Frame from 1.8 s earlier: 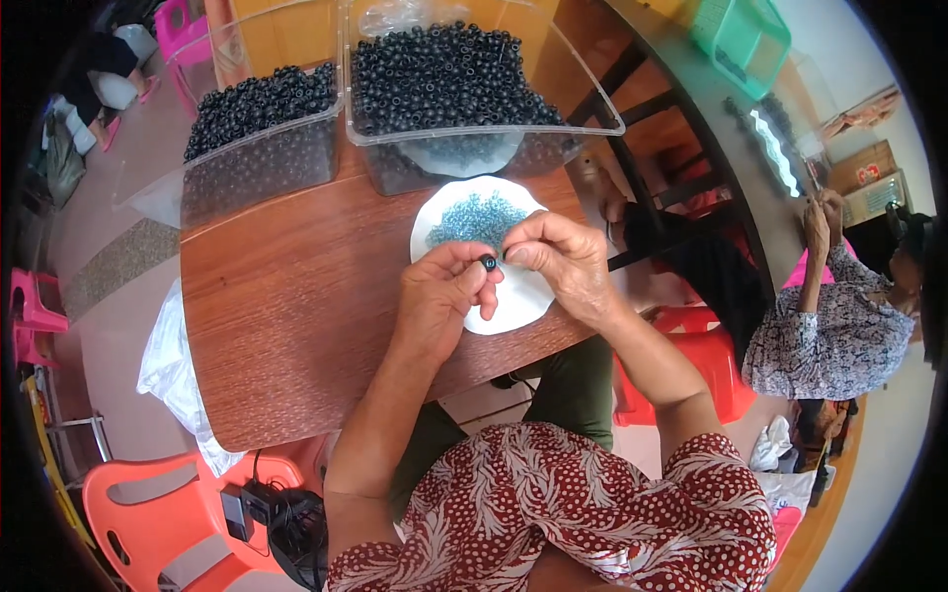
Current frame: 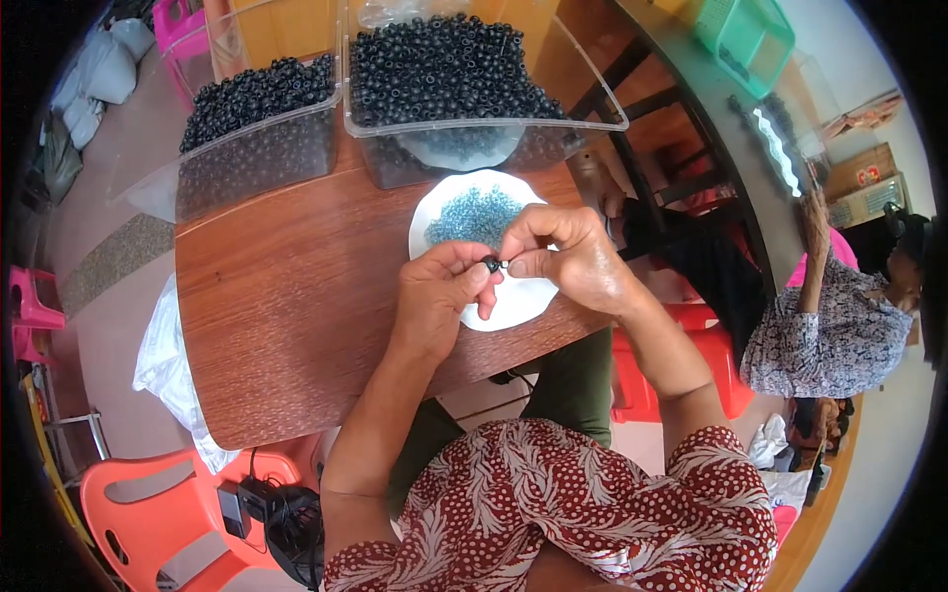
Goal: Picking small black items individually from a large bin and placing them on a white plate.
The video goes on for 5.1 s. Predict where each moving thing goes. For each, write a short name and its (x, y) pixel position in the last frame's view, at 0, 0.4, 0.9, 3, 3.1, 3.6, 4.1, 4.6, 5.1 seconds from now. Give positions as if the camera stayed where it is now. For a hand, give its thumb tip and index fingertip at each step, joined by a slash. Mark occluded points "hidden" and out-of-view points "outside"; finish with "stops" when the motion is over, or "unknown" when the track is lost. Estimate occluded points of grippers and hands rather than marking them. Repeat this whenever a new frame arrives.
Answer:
left hand: (484, 267)/(488, 253) (488, 272)/(490, 258) (488, 277)/(490, 271) (414, 313)/(377, 271) (432, 341)/(400, 303) (385, 481)/(366, 453) (154, 407)/(153, 403) (168, 377)/(161, 370) (295, 364)/(281, 349)
right hand: (511, 267)/(513, 260) (509, 272)/(508, 264) (504, 284)/(485, 264) (645, 338)/(644, 319) (651, 341)/(650, 322) (715, 375)/(726, 351) (668, 364)/(672, 350) (569, 270)/(566, 260) (506, 267)/(510, 263)

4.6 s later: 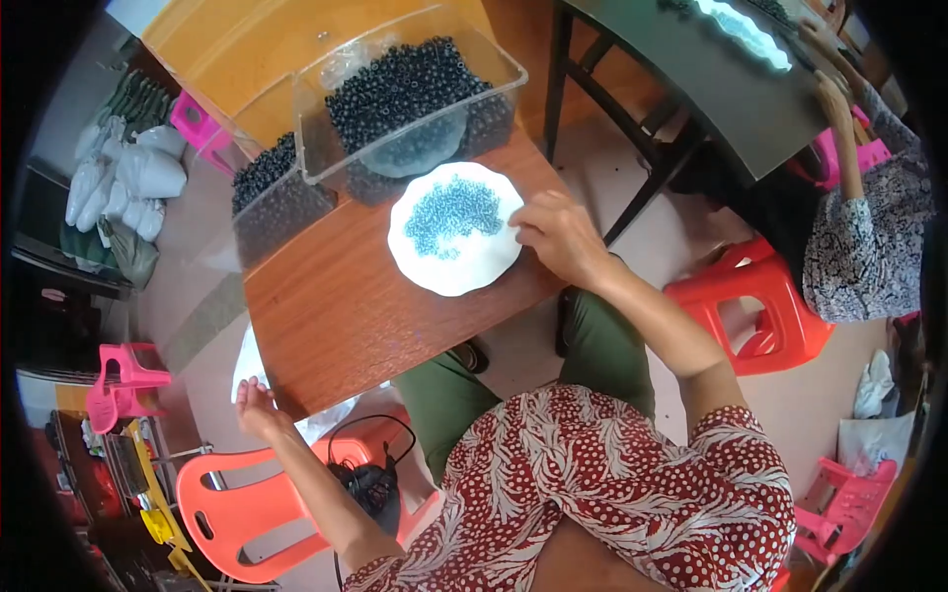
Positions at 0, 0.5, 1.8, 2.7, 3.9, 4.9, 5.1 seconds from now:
small black plastic bead: hidden hidden hidden hidden (420, 240) (441, 249) (441, 248)
left hand: (251, 383)/(245, 379) (307, 342)/(298, 334) (385, 124)/(385, 120) (327, 78)/(326, 84) (408, 245)/(414, 223) (439, 254)/(436, 236) (441, 253)/(437, 235)
right hand: (527, 229)/(520, 220) (476, 242)/(476, 238) (482, 246)/(483, 234) (492, 245)/(498, 235) (479, 247)/(467, 235) (469, 253)/(462, 240) (468, 254)/(462, 239)

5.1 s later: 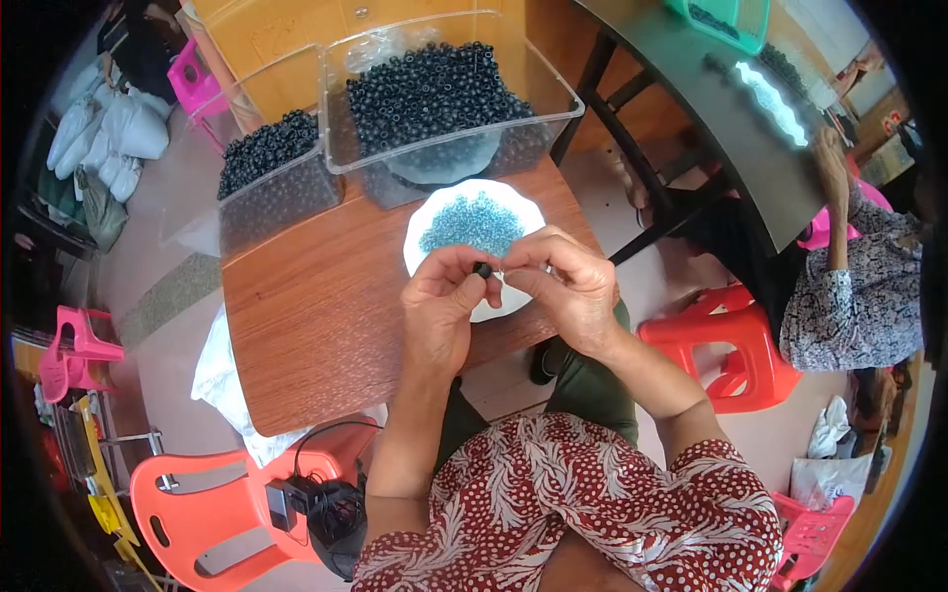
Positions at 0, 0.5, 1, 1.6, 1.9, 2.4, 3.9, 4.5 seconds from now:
small black plastic bead: (483, 269) (478, 272) (477, 282) (470, 275) (459, 252) (424, 236) (421, 225) hidden
left hand: (484, 276)/(480, 255) (481, 283)/(474, 259) (483, 290)/(478, 271) (474, 284)/(474, 266) (456, 258)/(461, 243) (415, 239)/(427, 226) (412, 232)/(421, 216) (451, 274)/(460, 257)
right hand: (513, 281)/(513, 266) (509, 283)/(507, 270) (497, 284)/(489, 275) (486, 278)/(490, 267) (475, 253)/(482, 253) (436, 86)/(431, 79) (440, 209)/(431, 200) (501, 265)/(495, 248)

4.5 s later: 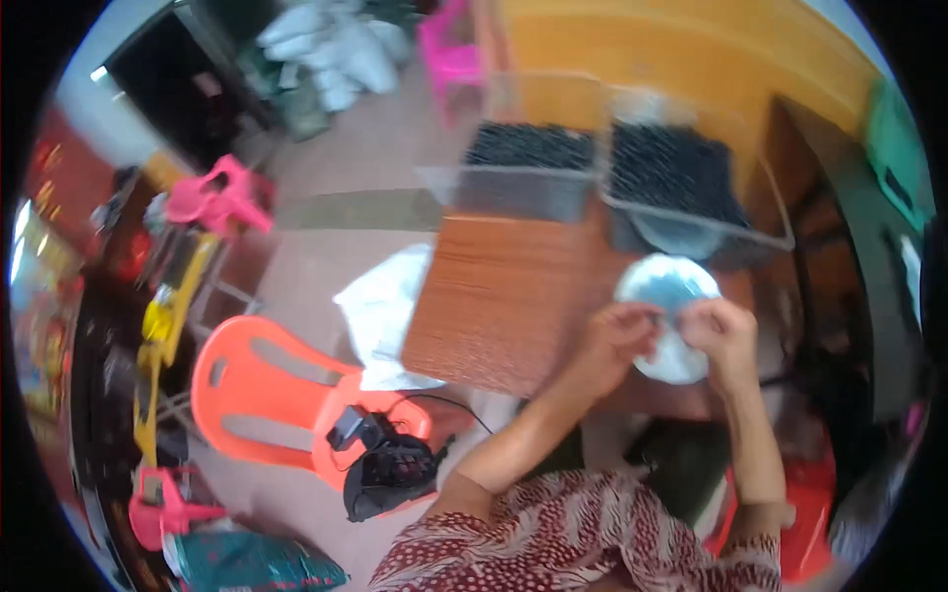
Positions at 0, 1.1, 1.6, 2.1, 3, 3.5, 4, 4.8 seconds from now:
small black plastic bead: hidden (662, 347) (673, 353) (677, 358) (679, 359) (677, 360) (659, 359) (645, 357)
left hand: (645, 320)/(655, 309) (657, 350)/(663, 339) (671, 359)/(675, 345) (674, 363)/(678, 350) (675, 363)/(679, 353) (677, 362)/(681, 354) (654, 361)/(657, 350) (646, 355)/(635, 324)
right hand: (686, 330)/(686, 315) (681, 357)/(685, 347) (686, 368)/(690, 354) (688, 368)/(692, 359) (688, 359)/(691, 351) (679, 365)/(684, 352) (667, 364)/(663, 343) (643, 368)/(643, 350)

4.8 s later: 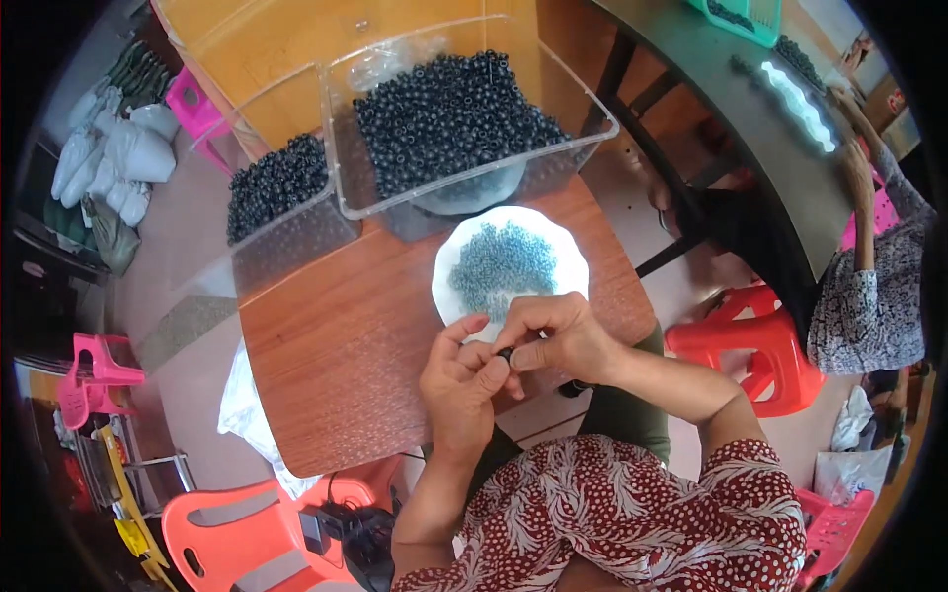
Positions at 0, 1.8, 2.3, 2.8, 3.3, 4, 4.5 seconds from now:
left hand: (503, 356)/(478, 318) (410, 302)/(407, 283) (423, 298)/(420, 281) (425, 302)/(422, 289) (426, 305)/(421, 292) (428, 272)/(428, 259) (417, 151)/(411, 139)
right hand: (510, 364)/(498, 349) (525, 291)/(508, 291) (499, 297)/(497, 295) (541, 293)/(521, 289) (538, 310)/(533, 304) (532, 304)/(535, 293) (546, 316)/(548, 305)

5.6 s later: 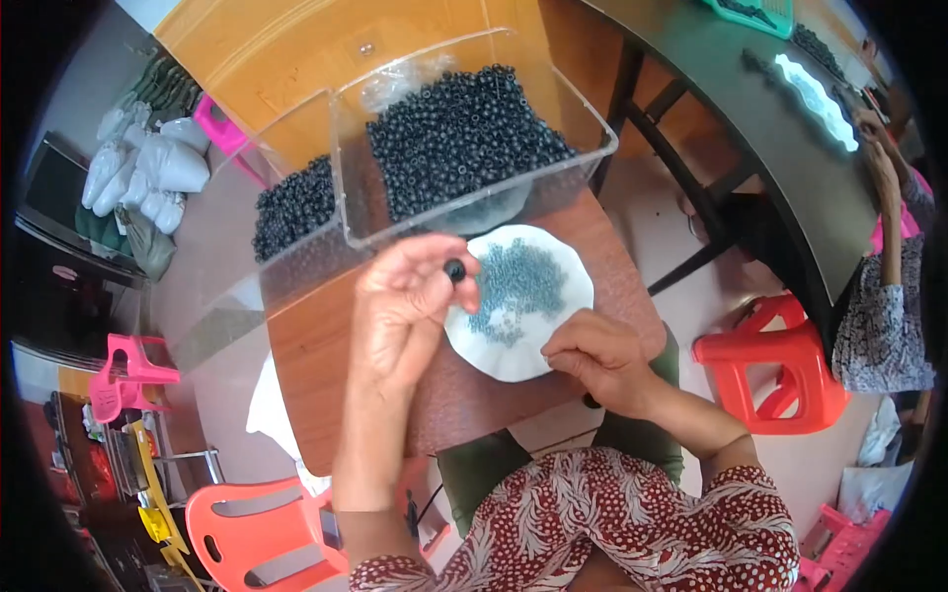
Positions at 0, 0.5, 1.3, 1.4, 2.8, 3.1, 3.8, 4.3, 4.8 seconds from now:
small black plastic bead: (455, 269) (503, 345) (526, 354) (527, 357) (441, 308) stops
left hand: (448, 280)/(453, 245) (496, 351)/(499, 328) (529, 361)/(526, 341) (529, 362)/(527, 345) (434, 315)/(450, 301) (434, 315)/(451, 307) stops
right hand: (558, 359)/(555, 352) (543, 357)/(536, 349) (532, 367)/(538, 353) (532, 367)/(540, 351) (457, 141)/(450, 146) (514, 119)/(507, 123) (482, 142)/(469, 151) (524, 114)/(520, 126) (491, 139)/(485, 130)

